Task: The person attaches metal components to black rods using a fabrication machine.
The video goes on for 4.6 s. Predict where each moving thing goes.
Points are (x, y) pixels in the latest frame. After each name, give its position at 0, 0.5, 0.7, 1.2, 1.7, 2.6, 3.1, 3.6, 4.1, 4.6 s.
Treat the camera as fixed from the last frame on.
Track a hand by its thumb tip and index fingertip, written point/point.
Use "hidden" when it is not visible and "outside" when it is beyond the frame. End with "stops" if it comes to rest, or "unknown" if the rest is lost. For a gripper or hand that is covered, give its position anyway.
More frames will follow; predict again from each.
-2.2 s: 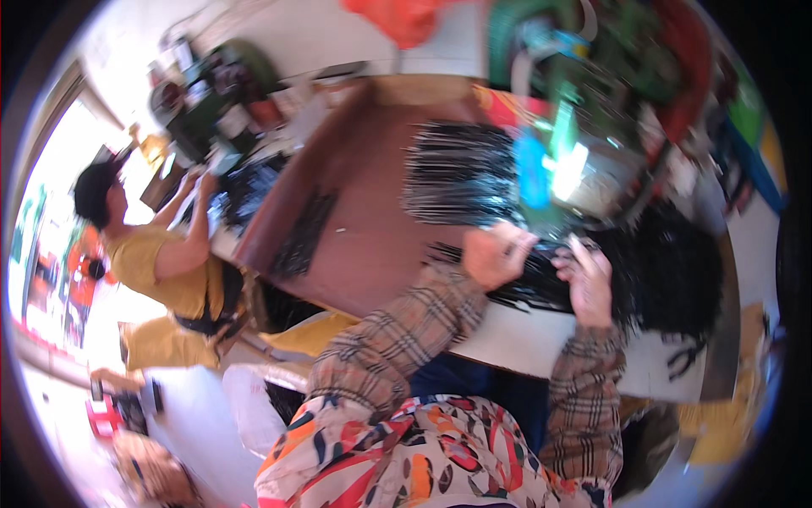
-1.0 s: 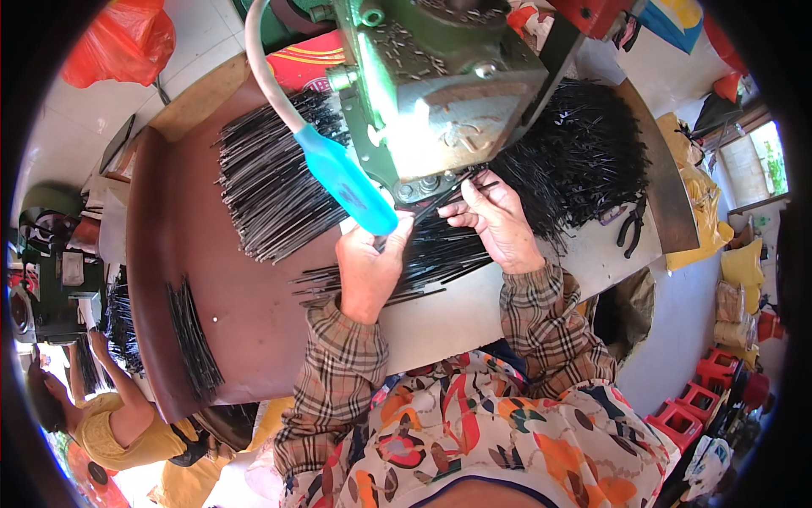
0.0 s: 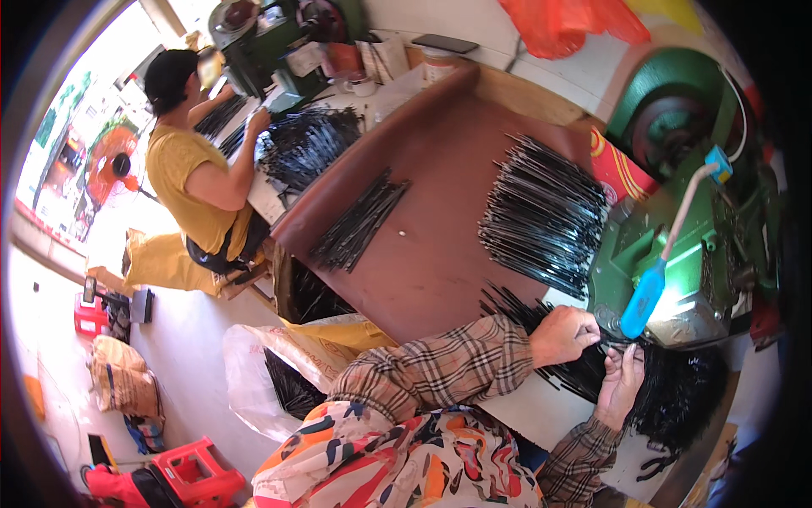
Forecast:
long black rod: (606, 342) (613, 336) (615, 333) (612, 342) (600, 326) (610, 323) (612, 311) stops
left hand: (593, 340)/(594, 334) (598, 334)/(598, 332) (596, 331)/(596, 328) (595, 339)/(595, 336) (588, 324)/(584, 327) (600, 318)/(596, 321) (607, 305)/(596, 304) (610, 310)/(599, 305) (610, 307)/(595, 306) (611, 311)/(603, 311)

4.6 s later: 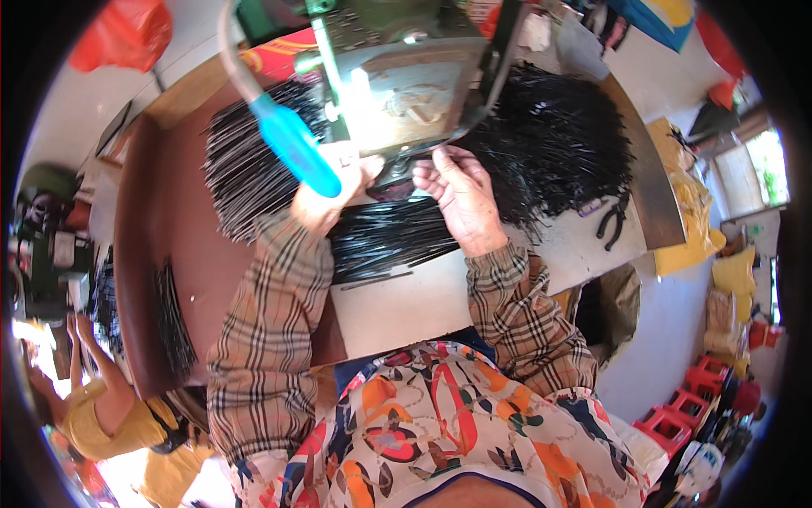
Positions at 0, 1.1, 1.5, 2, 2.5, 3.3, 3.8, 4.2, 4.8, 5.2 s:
long black rod: (391, 159) (367, 258) (384, 233) (383, 227) (384, 230) (387, 233) (382, 235) (380, 233) (384, 229) (388, 227)
short black rod: (441, 156) (373, 261) (395, 217) (397, 197) (397, 199) (401, 203) (397, 211) (397, 210) stops
thin black wire rod: hidden hidden (467, 257) (416, 253) (414, 252) (424, 255) (420, 256) (404, 254) (407, 245) (419, 249)
left hand: (379, 164)/(375, 172) (367, 231)/(365, 206) (399, 204)/(394, 181) (400, 206)/(395, 177) (401, 206)/(401, 177) (401, 199)/(405, 173) (396, 249)/(401, 237) (396, 243)/(402, 234) (400, 230)/(405, 224) (400, 233)/(411, 216)
right hand: (442, 151)/(436, 152) (541, 195)/(537, 185) (420, 181)/(417, 170) (405, 185)/(397, 183) (405, 184)/(399, 188) (408, 166)/(404, 178) (404, 169)/(404, 178) (404, 179)/(401, 182) (402, 176)/(401, 179) (405, 172)/(404, 176)

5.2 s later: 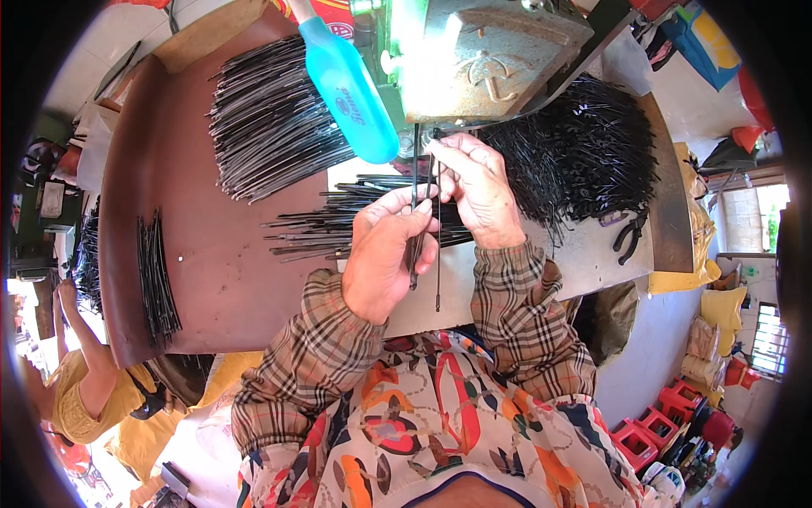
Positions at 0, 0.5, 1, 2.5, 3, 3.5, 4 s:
long black rod: (415, 203) (408, 203) (173, 240) hidden hidden hidden hidden
thin black wire rod: (439, 231) (424, 242) hidden hidden hidden hidden hidden
short black rod: hidden hidden hidden (403, 215) (411, 213) (447, 205) (412, 174)
left hand: (424, 212)/(436, 195) (420, 202)/(431, 194) (204, 265)/(191, 247) (403, 225)/(402, 205) (410, 225)/(411, 211) (446, 209)/(449, 200) (410, 184)/(410, 175)
right hand: (437, 146)/(433, 150) (433, 151)/(433, 154) (425, 241)/(430, 229) (558, 179)/(562, 176) (540, 225)/(539, 222) (494, 216)/(489, 209) (440, 189)/(439, 181)

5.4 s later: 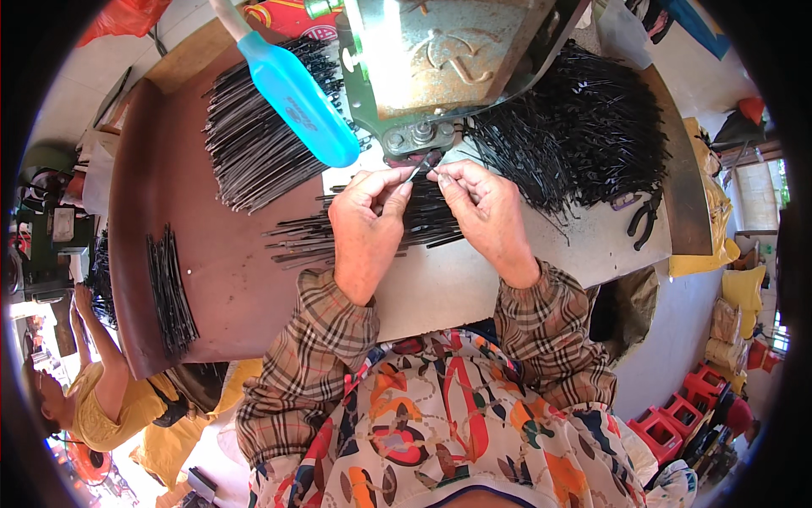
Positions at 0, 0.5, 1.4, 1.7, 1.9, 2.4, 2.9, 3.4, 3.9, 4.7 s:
short black rod: (416, 173) (414, 138) (418, 136) (420, 132) (410, 148) (403, 184) (397, 211) (416, 216) (423, 218) (426, 221)
left hand: (407, 188)/(406, 172) (396, 152)/(401, 134) (395, 156)/(405, 136) (396, 146)/(406, 132) (408, 168)/(398, 168) (375, 181)/(377, 180) (387, 190)/(391, 190) (400, 196)/(403, 197) stops
right hand: (444, 179)/(439, 174) (441, 150)/(433, 149) (447, 145)/(435, 149) (441, 140)/(431, 141) (431, 163)/(428, 164) (426, 199)/(424, 180) (504, 218)/(525, 193) (537, 488)/(520, 488) (527, 505)/(521, 477) outside/(525, 478)

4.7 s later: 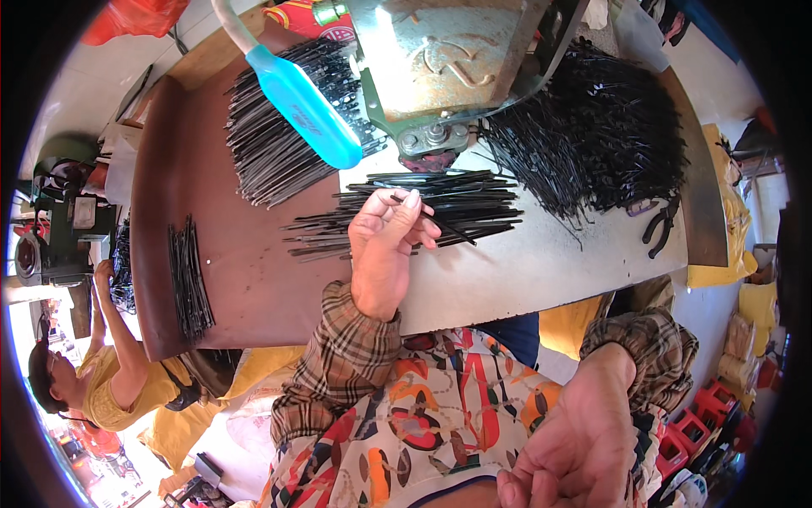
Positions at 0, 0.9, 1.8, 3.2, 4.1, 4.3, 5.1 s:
short black rod: (438, 221) (440, 222) (422, 212) (458, 206) (457, 214) (457, 215) (459, 187)
left hand: (409, 198)/(417, 201) (413, 198)/(418, 201) (396, 202)/(403, 199) (350, 174)/(347, 170) (355, 181)/(357, 172) (347, 176)/(354, 171) (410, 169)/(419, 153)
right hand: outside/(515, 480) (512, 498)/(520, 456) (520, 235)/(518, 252) (455, 182)/(450, 187) (452, 189)/(445, 193) (451, 189)/(444, 193) (449, 162)/(443, 162)

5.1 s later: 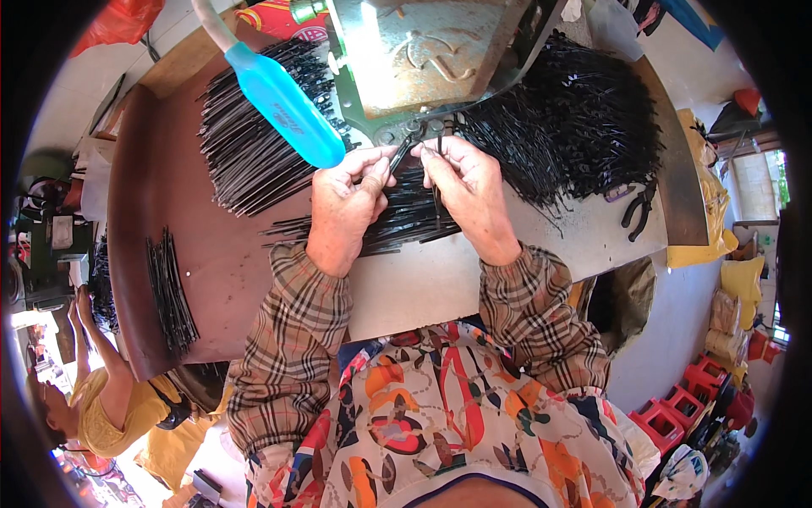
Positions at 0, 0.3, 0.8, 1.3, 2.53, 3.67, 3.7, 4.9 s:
short black rod: (438, 182) (437, 178) (435, 172) (435, 156) (449, 155) hidden hidden (462, 122)
long black rod: (397, 157) (400, 154) (399, 154) (397, 140) (395, 143) (409, 145) (409, 146) (404, 128)
left hand: (388, 166)/(396, 150) (389, 166)/(397, 150) (390, 165)/(396, 150) (392, 157)/(393, 135) (373, 169)/(383, 148) (391, 159)/(385, 155) (391, 162)/(381, 155) (390, 120)/(379, 133)
right hand: (426, 157)/(420, 158) (426, 154)/(417, 148) (422, 151)/(420, 154) (422, 138)/(416, 140) (435, 144)/(432, 151) unknown

